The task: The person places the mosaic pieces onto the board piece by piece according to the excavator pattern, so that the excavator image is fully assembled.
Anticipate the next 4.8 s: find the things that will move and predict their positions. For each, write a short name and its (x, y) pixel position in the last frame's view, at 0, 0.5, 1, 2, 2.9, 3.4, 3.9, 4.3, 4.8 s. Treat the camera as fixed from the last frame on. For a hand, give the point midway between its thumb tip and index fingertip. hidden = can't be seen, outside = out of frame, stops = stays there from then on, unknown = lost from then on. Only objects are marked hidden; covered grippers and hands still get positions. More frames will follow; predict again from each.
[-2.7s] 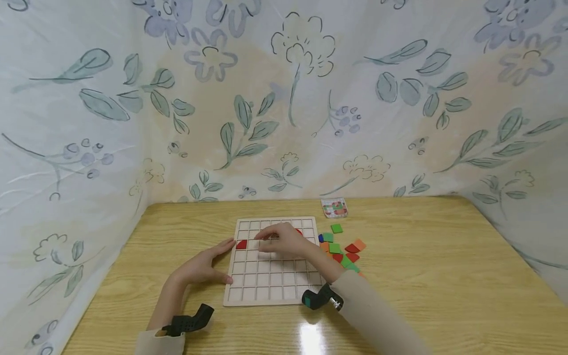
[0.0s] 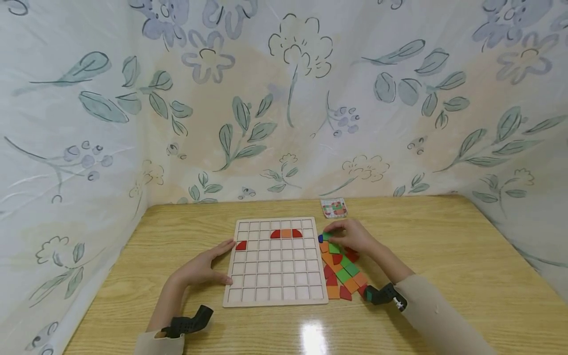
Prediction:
green square tile: (327, 237) (327, 236) (331, 232) (320, 231) (266, 247) (245, 258) (240, 259) stops
right hand: (328, 238) (328, 239) (333, 234) (320, 231) (265, 249) (243, 260) (238, 262) stops

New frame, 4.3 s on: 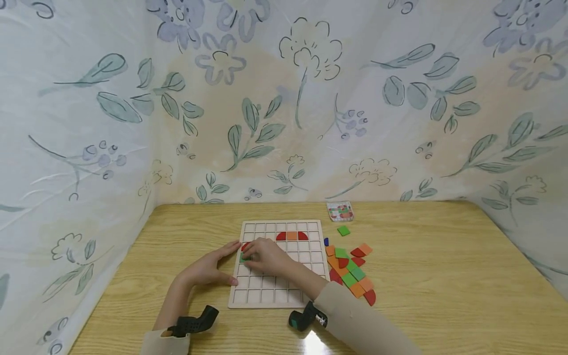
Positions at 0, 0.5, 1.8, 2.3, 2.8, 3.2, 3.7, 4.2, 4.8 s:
lime green square tile: (343, 231) (343, 231) (343, 231) (343, 231) (343, 233) (342, 231) (344, 231) (344, 229) (319, 232)
right hand: (244, 263) (246, 264) (331, 229) (342, 231) (345, 235) (344, 234) (346, 233) (347, 230) (320, 233)

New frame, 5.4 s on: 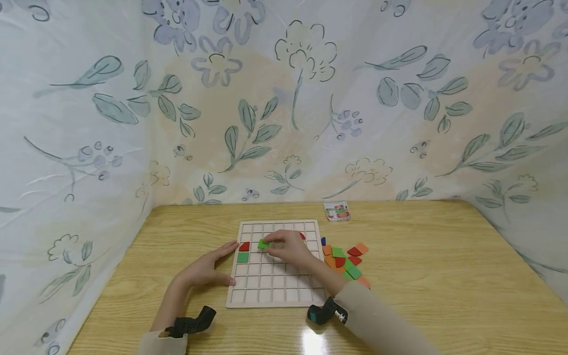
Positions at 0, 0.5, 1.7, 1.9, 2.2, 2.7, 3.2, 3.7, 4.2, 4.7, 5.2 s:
right hand: (265, 248) (258, 249) (257, 250) (256, 251) (257, 247) (284, 239) (330, 234) (365, 238) (367, 244) stops

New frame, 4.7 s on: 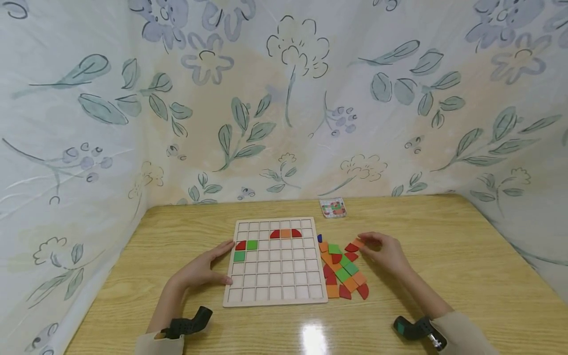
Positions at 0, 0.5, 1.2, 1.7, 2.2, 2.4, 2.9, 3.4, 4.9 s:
orange square tile: (358, 244) (359, 244) (358, 240) (337, 238) (304, 238) (291, 239) (266, 246) stops
right hand: (362, 243) (362, 244) (361, 242) (339, 239) (305, 239) (291, 240) (265, 247) (263, 247) (273, 243)

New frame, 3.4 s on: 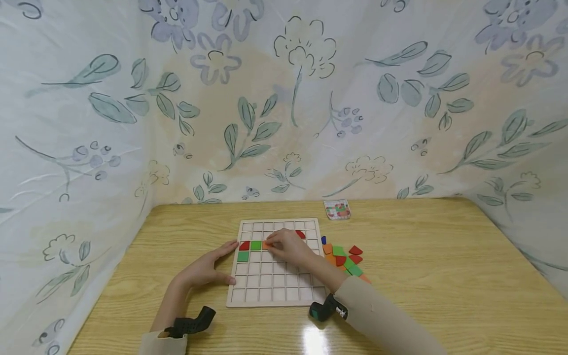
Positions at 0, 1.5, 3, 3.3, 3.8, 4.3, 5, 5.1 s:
right hand: (267, 248) (278, 244) (339, 248) stops

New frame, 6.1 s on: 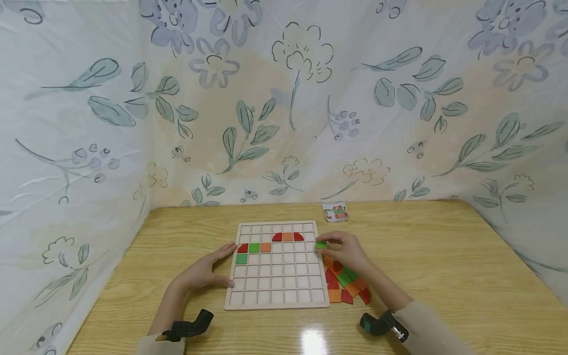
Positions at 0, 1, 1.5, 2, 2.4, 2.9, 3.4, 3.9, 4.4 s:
lime green square tile: (321, 246) (277, 249) stops
right hand: (319, 247) (275, 252) (274, 252) (275, 249) (288, 243) (318, 247) (340, 250) stops

